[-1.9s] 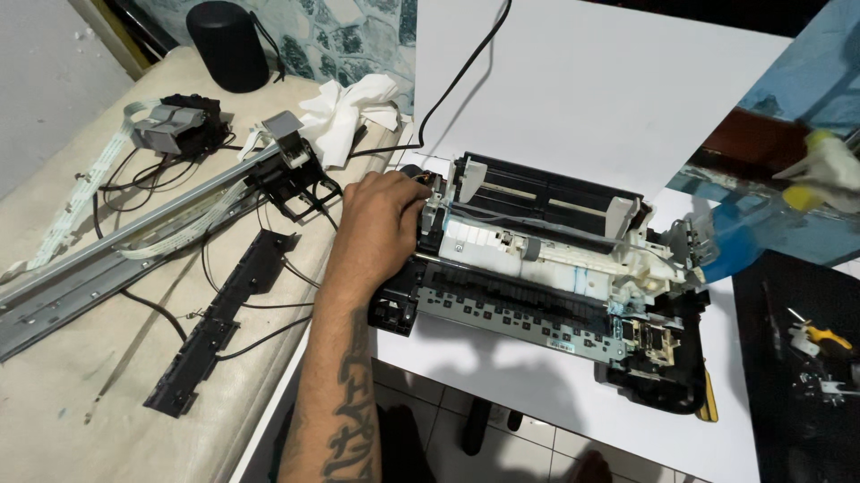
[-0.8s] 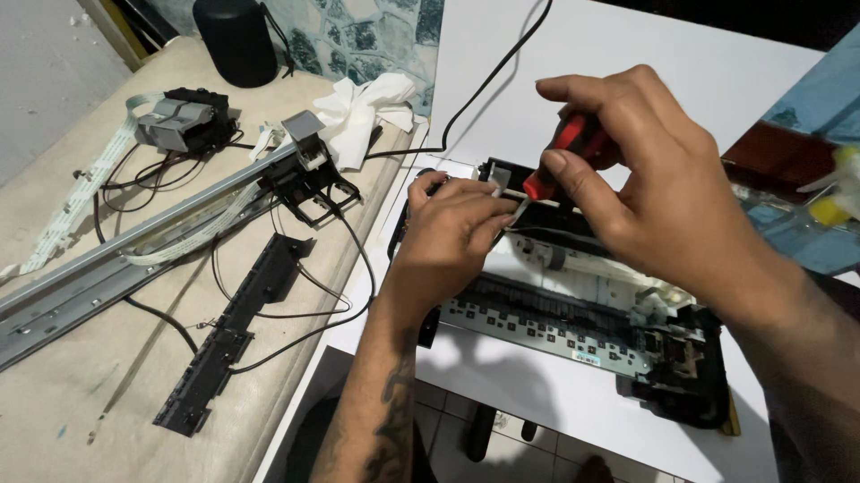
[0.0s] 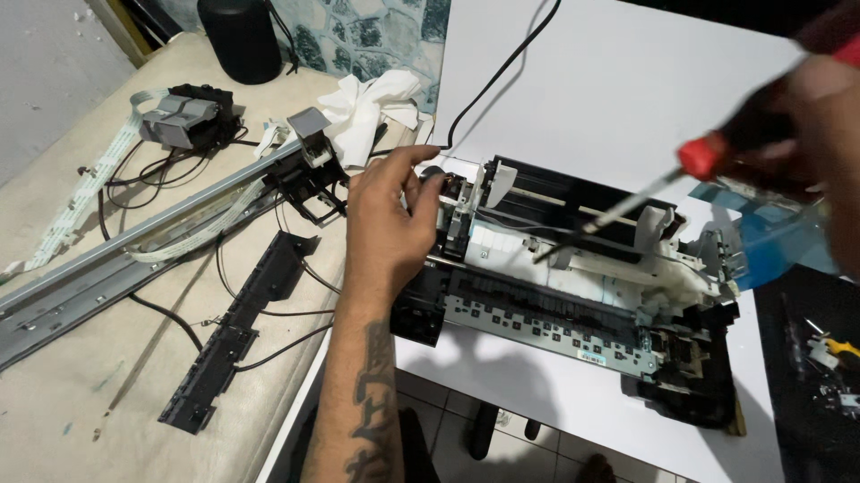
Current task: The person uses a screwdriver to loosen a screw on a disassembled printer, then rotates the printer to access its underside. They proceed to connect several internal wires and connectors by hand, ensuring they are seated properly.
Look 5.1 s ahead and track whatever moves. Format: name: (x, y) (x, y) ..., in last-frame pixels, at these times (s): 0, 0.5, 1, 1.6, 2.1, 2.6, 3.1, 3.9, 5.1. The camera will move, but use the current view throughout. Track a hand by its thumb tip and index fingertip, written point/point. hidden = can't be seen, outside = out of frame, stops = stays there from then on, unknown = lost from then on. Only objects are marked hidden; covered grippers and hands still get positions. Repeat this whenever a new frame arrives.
left hand: (438, 182)/(437, 153) (452, 188)/(460, 155) (536, 253)/(549, 224) (601, 282)/(608, 255) (673, 286)/(670, 280) (713, 284)/(691, 280) (709, 276)/(696, 275) (720, 288)/(704, 287) (701, 286)/(710, 286)

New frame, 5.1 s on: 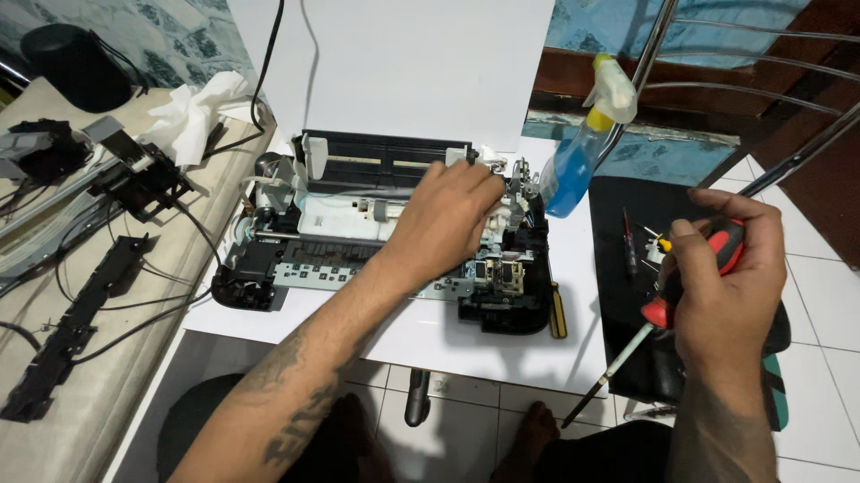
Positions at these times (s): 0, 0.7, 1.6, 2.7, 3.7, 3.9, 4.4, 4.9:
red and black handled screwdriver: (657, 314) (660, 313) (634, 301) (690, 275) (641, 211) (486, 161) (573, 140) (765, 233)
left hand: (487, 204)/(491, 202) (493, 187)/(490, 184) (336, 201)/(343, 188) (284, 192)/(283, 159) (312, 206)/(322, 184) (300, 200)/(305, 173) (282, 189)/(287, 163) (315, 175)/(318, 146)
right hand: (683, 224)/(702, 200) (684, 224)/(704, 200) (670, 222)/(690, 197) (782, 246)/(763, 251) (749, 168)/(726, 167) (588, 73)/(594, 56) (676, 65)/(654, 72) (799, 137)/(792, 183)

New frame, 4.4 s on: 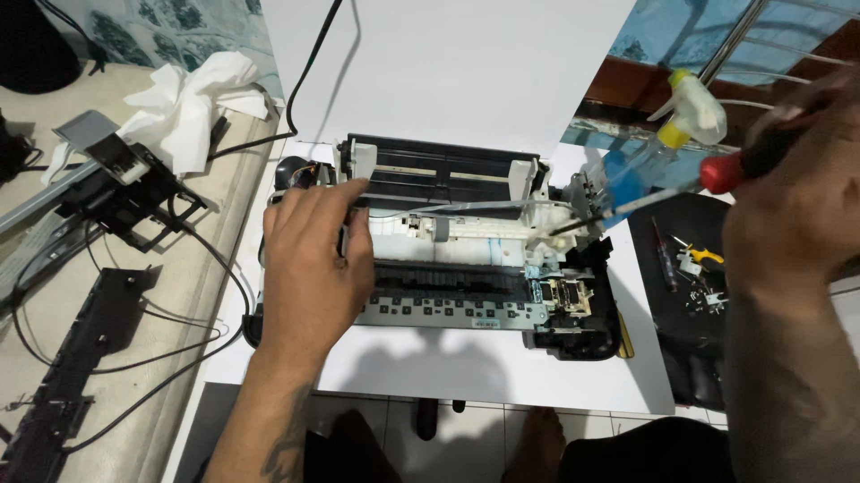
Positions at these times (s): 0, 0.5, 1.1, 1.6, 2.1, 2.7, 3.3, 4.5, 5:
disassembled printer chassis: (438, 255) (438, 255) (438, 255) (438, 255) (438, 255) (445, 252) (438, 303) (481, 331) (451, 274)
red and black handled screwdriver: (719, 174) (835, 259) (771, 262) (719, 241) stops
left hand: (359, 218)/(366, 187) (413, 204)/(414, 168) (474, 178)/(449, 167) (459, 205)/(443, 180) (463, 204)/(452, 179) (462, 201)/(442, 168) (442, 235)/(404, 212) (438, 406)/(468, 393) (450, 334)/(456, 317)
right hand: (855, 106)/(798, 105) outside/(853, 209) (744, 238)/(758, 212) (691, 233)/(685, 191) (716, 216)/(724, 205) (489, 380)/(454, 357) (487, 373)/(483, 362) (487, 224)/(507, 234) (437, 188)/(450, 192)

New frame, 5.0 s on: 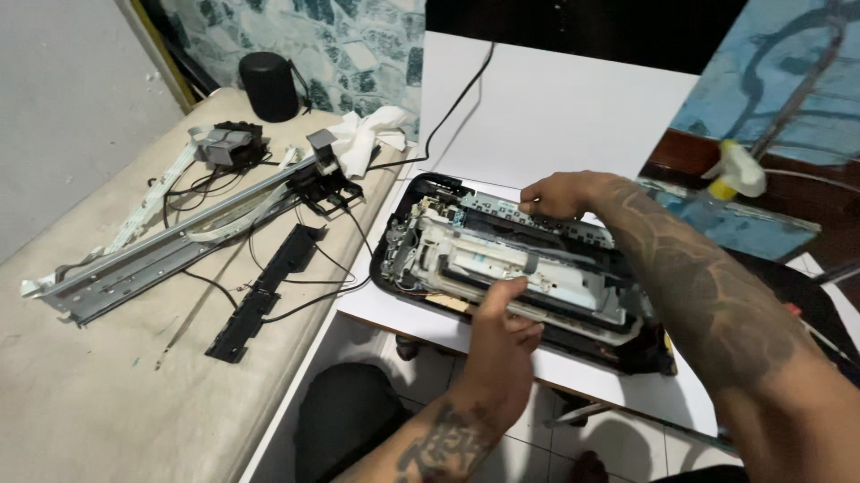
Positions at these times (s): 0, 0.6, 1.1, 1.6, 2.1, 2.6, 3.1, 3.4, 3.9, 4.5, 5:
disassembled printer chassis: (521, 268) (516, 240) stops
left hand: (517, 288)/(522, 290) (529, 273)/(518, 288) (469, 268)/(466, 245) (511, 193)/(511, 184) (425, 171)/(427, 162) (432, 174)/(433, 166) (432, 175)/(434, 168) (465, 208)/(465, 187) (473, 209)/(477, 200) (399, 234)/(399, 214) (413, 243)/(409, 228)
right hand: (518, 208)/(528, 216) (511, 189)/(517, 198) (658, 196)/(645, 178) (763, 305)/(756, 297) (724, 304)/(720, 295) (727, 312)/(723, 302) (716, 315)/(710, 303) (710, 314)/(705, 303) (678, 320)/(680, 318) (664, 324)/(671, 325) (696, 317)/(690, 324)

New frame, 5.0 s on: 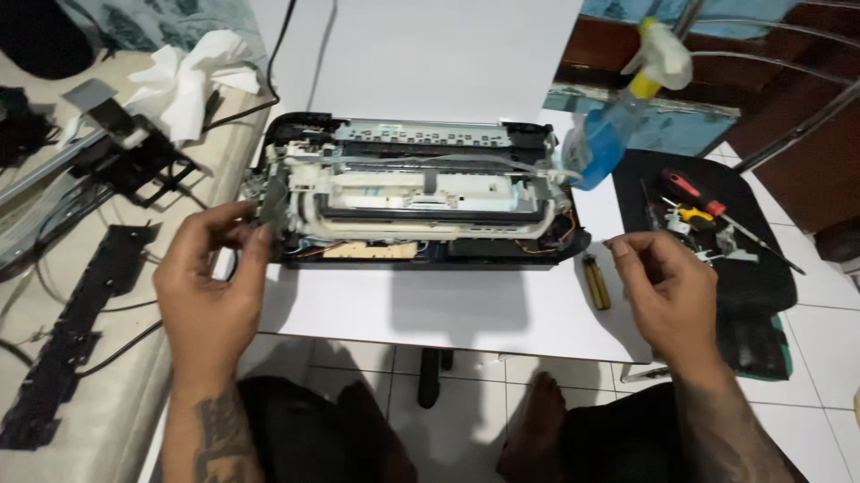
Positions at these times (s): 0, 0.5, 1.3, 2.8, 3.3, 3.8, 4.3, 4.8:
left hand: (260, 228)/(248, 209) (209, 221)/(198, 205) (301, 264)/(289, 230) (310, 253)/(300, 231) (314, 251)/(310, 235) (318, 256)/(323, 251) (314, 250)/(319, 250) (294, 258)/(286, 227)
right hand: (622, 245)/(616, 253) (649, 245)/(654, 286) (625, 232)/(635, 215) (621, 240)/(636, 221) (611, 244)/(625, 221) (619, 245)/(633, 221) (625, 245)/(638, 221) (627, 245)/(638, 222)

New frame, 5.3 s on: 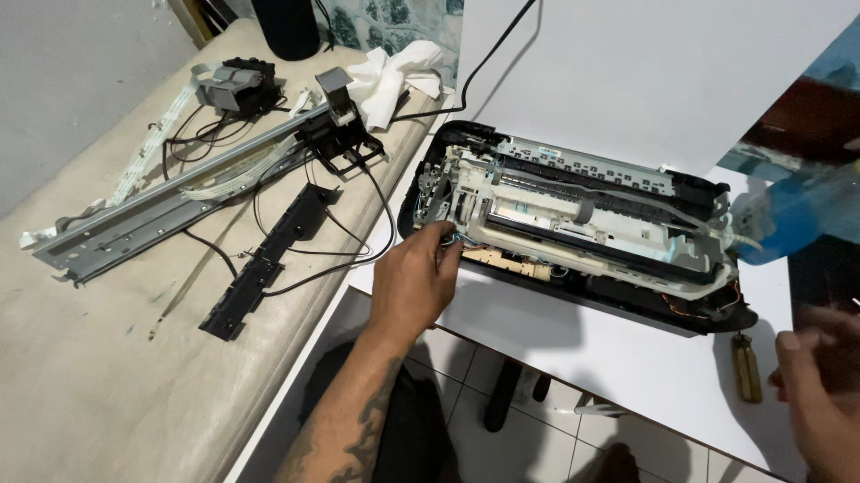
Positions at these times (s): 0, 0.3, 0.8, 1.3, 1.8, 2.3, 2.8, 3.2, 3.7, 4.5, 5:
left hand: (460, 249)/(453, 227) (458, 244)/(452, 229) (459, 244)/(453, 230) (457, 246)/(451, 226) (457, 248)/(452, 224) (452, 246)/(448, 229) (371, 211)/(358, 190) (432, 240)/(444, 216) (460, 248)/(452, 218) (459, 244)/(453, 231) (454, 242)/(454, 230)
right hand: (783, 334)/(807, 312) (788, 337)/(812, 312) (783, 340)/(807, 315) (773, 340)/(796, 313) (762, 335)/(783, 306) (762, 338)/(784, 309) (797, 325)/(811, 305) (785, 325)/(795, 304) (763, 340)/(770, 317) (794, 353)/(792, 330) (771, 353)/(780, 324)

